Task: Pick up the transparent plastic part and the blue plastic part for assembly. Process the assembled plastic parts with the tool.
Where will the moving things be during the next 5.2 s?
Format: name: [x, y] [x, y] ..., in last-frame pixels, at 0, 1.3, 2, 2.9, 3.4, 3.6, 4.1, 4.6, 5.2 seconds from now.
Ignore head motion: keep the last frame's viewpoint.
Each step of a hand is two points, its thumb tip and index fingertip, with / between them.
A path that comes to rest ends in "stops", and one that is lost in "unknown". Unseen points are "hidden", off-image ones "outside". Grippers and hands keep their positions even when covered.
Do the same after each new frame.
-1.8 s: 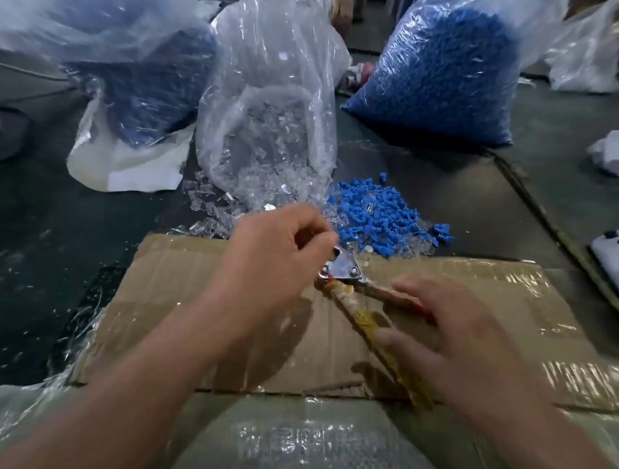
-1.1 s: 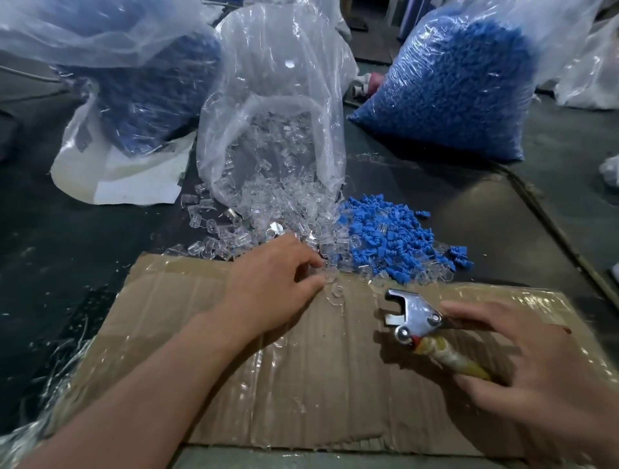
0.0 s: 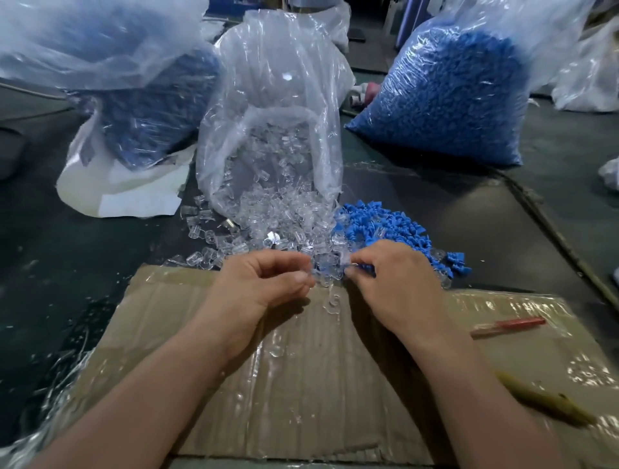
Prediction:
metal pliers with red and yellow handles: [488, 355] [488, 355] [488, 355] [488, 355] [488, 355] [488, 355] [488, 355] [488, 355] [456, 342]
small blue plastic part: hidden [327, 269] [325, 275] [312, 281] [316, 278] [316, 277] [312, 282] [311, 279] [308, 275]
left hand: [314, 285]/[318, 264] [304, 272]/[312, 256] [323, 290]/[331, 276] [309, 295]/[312, 280] [311, 297]/[313, 277] [312, 298]/[313, 278] [313, 301]/[311, 287] [315, 293]/[309, 284] [312, 295]/[306, 281]
right hand: [342, 261]/[344, 254] [328, 270]/[332, 268] [321, 276]/[321, 281] [306, 291]/[311, 252] [311, 284]/[310, 262] [313, 277]/[314, 258] [317, 277]/[311, 261] [317, 296]/[322, 265] [390, 353]/[373, 303]

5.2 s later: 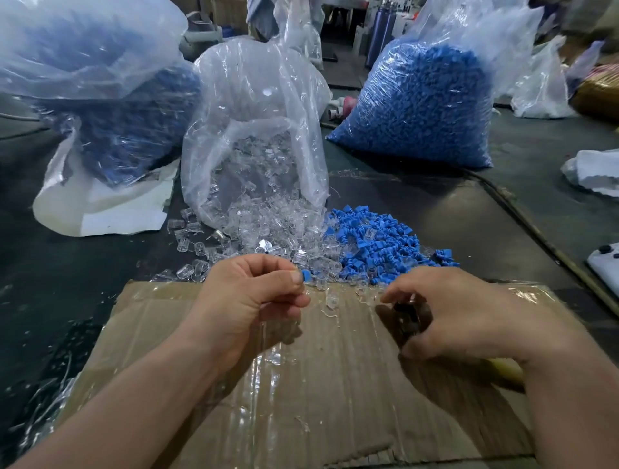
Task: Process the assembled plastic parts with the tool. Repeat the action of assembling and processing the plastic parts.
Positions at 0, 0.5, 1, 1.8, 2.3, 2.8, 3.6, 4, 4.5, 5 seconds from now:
metal pliers with red and yellow handles: [455, 334] [392, 305] [388, 297] [349, 265] [345, 262] [336, 269] [361, 298] [347, 331] [345, 340] [340, 344]
small blue plastic part: [306, 276] [302, 273] [300, 271] [274, 242] [276, 244] [272, 242] [281, 260] [264, 344] [257, 354] [257, 354]
small transparent plastic part: [299, 276] [295, 273] [293, 271] [268, 245] [271, 247] [268, 246] [275, 260] [259, 336] [252, 343] [246, 351]
left hand: [312, 295]/[305, 283] [306, 289]/[300, 279] [304, 289]/[298, 276] [278, 254]/[279, 247] [285, 257]/[283, 251] [285, 258]/[284, 251] [284, 268]/[280, 259] [279, 304]/[276, 323] [303, 283]/[315, 252] [298, 271]/[295, 270]
right hand: [392, 352]/[370, 302] [405, 355]/[390, 283] [402, 324]/[382, 287] [359, 291]/[347, 261] [338, 291]/[341, 261] [335, 307]/[338, 290] [366, 324]/[358, 296] [352, 395]/[350, 324] [356, 402]/[341, 315] [386, 249]/[391, 256]

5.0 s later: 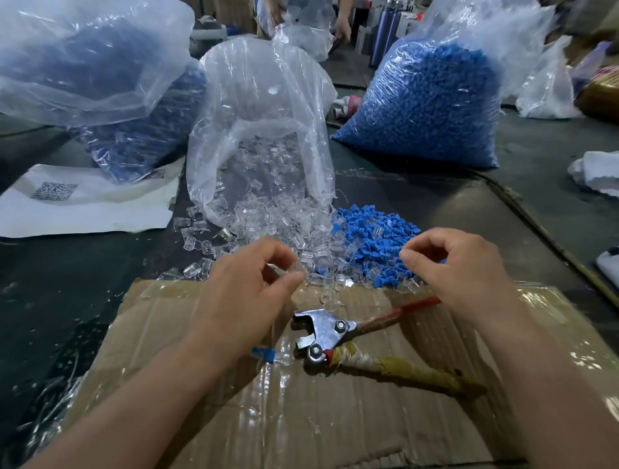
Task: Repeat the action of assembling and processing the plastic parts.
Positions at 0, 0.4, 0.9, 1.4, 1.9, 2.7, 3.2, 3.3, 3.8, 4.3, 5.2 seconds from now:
small blue plastic part: hidden hidden [358, 259] [326, 280] [322, 276] [335, 266] [326, 267] [325, 272] [324, 273] [325, 273] [329, 280]
small transparent plastic part: [298, 270] [304, 264] [320, 270] [318, 274] [313, 271] [320, 276] [320, 276] [318, 276] [316, 278] [314, 275] [321, 283]
left hand: [308, 270]/[304, 269] [304, 272]/[310, 249] [318, 282]/[323, 268] [321, 286]/[329, 261] [321, 290]/[330, 256] [319, 292]/[325, 271] [316, 287]/[326, 266] [316, 289]/[326, 267] [314, 287]/[324, 269] [313, 286]/[320, 273] [324, 288]/[326, 281]
right hand: [396, 249]/[401, 256] [365, 275]/[369, 275] [349, 263]/[351, 258] [311, 291]/[306, 261] [317, 280]/[310, 263] [328, 275]/[308, 250] [324, 275]/[320, 259] [320, 277]/[319, 266] [322, 276]/[318, 283] [321, 279]/[311, 248] [325, 283]/[334, 305]

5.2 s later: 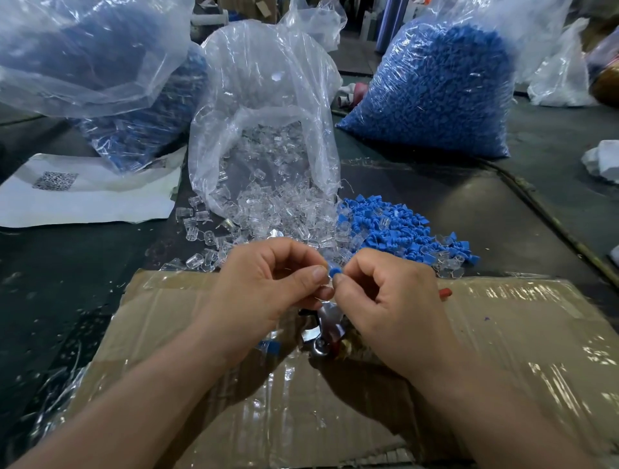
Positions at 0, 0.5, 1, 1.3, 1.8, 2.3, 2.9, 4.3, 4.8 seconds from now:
metal pliers with red and yellow handles: [352, 340] [352, 340] [352, 340] [352, 340] [352, 340] [364, 336] [360, 299] [361, 263] [362, 267]
small blue plastic part: [335, 272] [322, 275] [325, 276] [324, 281] [322, 278] [302, 250] [293, 242] [303, 239] [304, 239]
small transparent plastic part: [327, 276] [314, 275] [317, 273] [317, 278] [316, 273] [295, 251] [286, 244] [299, 244] [300, 245]
left hand: [330, 281]/[332, 273] [324, 290]/[323, 281] [322, 293]/[324, 277] [324, 296]/[324, 282] [322, 286]/[324, 281] [303, 262]/[303, 256] [292, 254]/[291, 247] [301, 250]/[300, 248] [304, 251]/[302, 248]
right hand: [331, 275]/[340, 298] [305, 285]/[309, 257] [319, 276]/[317, 253] [323, 278]/[318, 257] [316, 310]/[319, 267] [380, 407]/[344, 305] [358, 307]/[349, 286] [350, 290]/[356, 270] [355, 290]/[363, 288]

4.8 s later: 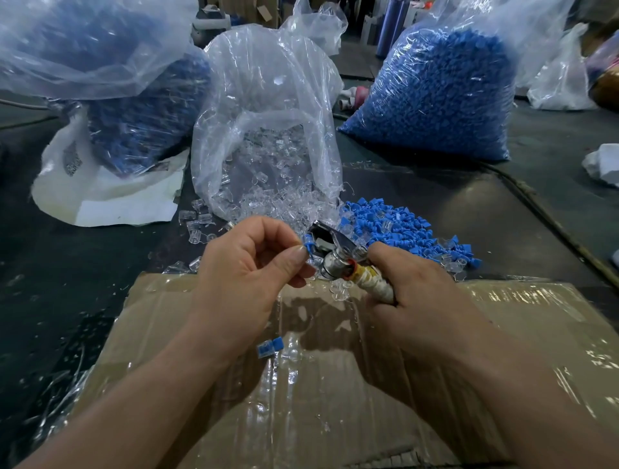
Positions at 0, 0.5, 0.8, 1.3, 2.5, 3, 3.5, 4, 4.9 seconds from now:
metal pliers with red and yellow handles: [366, 270] [363, 271] [387, 291] [370, 333] [374, 338] stops
small blue plastic part: [309, 242] [306, 241] [302, 252] [303, 310] [301, 364] stops
small transparent plastic part: [305, 248] [302, 247] [296, 253] [298, 304] [292, 354] stops
small transparent plastic part: hidden hidden hidden hidden [291, 246] [308, 258] [312, 259] stops
left hand: [307, 253]/[306, 251] [304, 252]/[305, 252] [305, 256]/[299, 251] [297, 293]/[305, 306] [291, 239]/[295, 246] [304, 262]/[310, 255] [310, 263]/[314, 262] [312, 263]/[317, 261] [315, 265]/[318, 262]
right hand: [358, 293]/[366, 291] [360, 296]/[366, 292] [381, 314]/[375, 293] [366, 402]/[358, 320] [392, 263]/[394, 262] [386, 265]/[379, 249] [381, 258]/[379, 246] [396, 268]/[375, 257] [383, 278]/[382, 273]

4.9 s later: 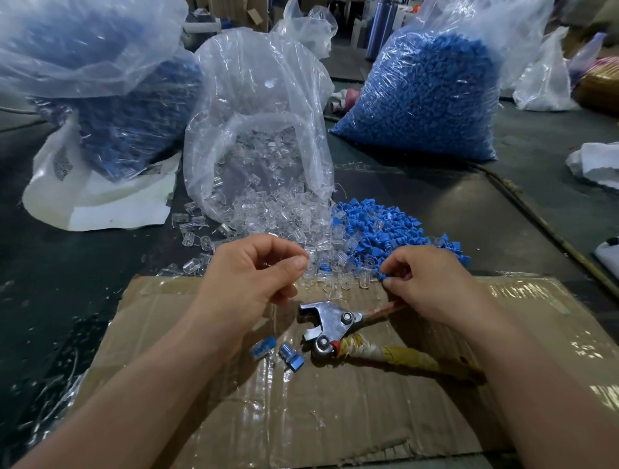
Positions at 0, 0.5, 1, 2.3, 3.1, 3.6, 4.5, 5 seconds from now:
metal pliers with red and yellow handles: [367, 333] [367, 333] [367, 333] [367, 333] [367, 333] [367, 333] [367, 334] [361, 308]
small blue plastic part: [381, 276] [329, 264] hidden [322, 278] [324, 274] [324, 275] [303, 258] [299, 256]
small transparent plastic part: [308, 260] [310, 260] [317, 270] [315, 277] [316, 274] [316, 275] [296, 260] [292, 258]
left hand: [307, 263]/[311, 261] [308, 263]/[313, 253] [324, 278]/[320, 270] [322, 285]/[325, 274] [323, 298]/[326, 278] [322, 301]/[325, 280] [301, 271]/[306, 261] [296, 268]/[300, 258]
right hand: [375, 276]/[374, 271] [328, 269]/[315, 248] [313, 269]/[313, 264] [314, 289]/[312, 252] [320, 274]/[316, 255] [325, 273]/[315, 256] [365, 381]/[342, 286] [364, 334]/[347, 304]

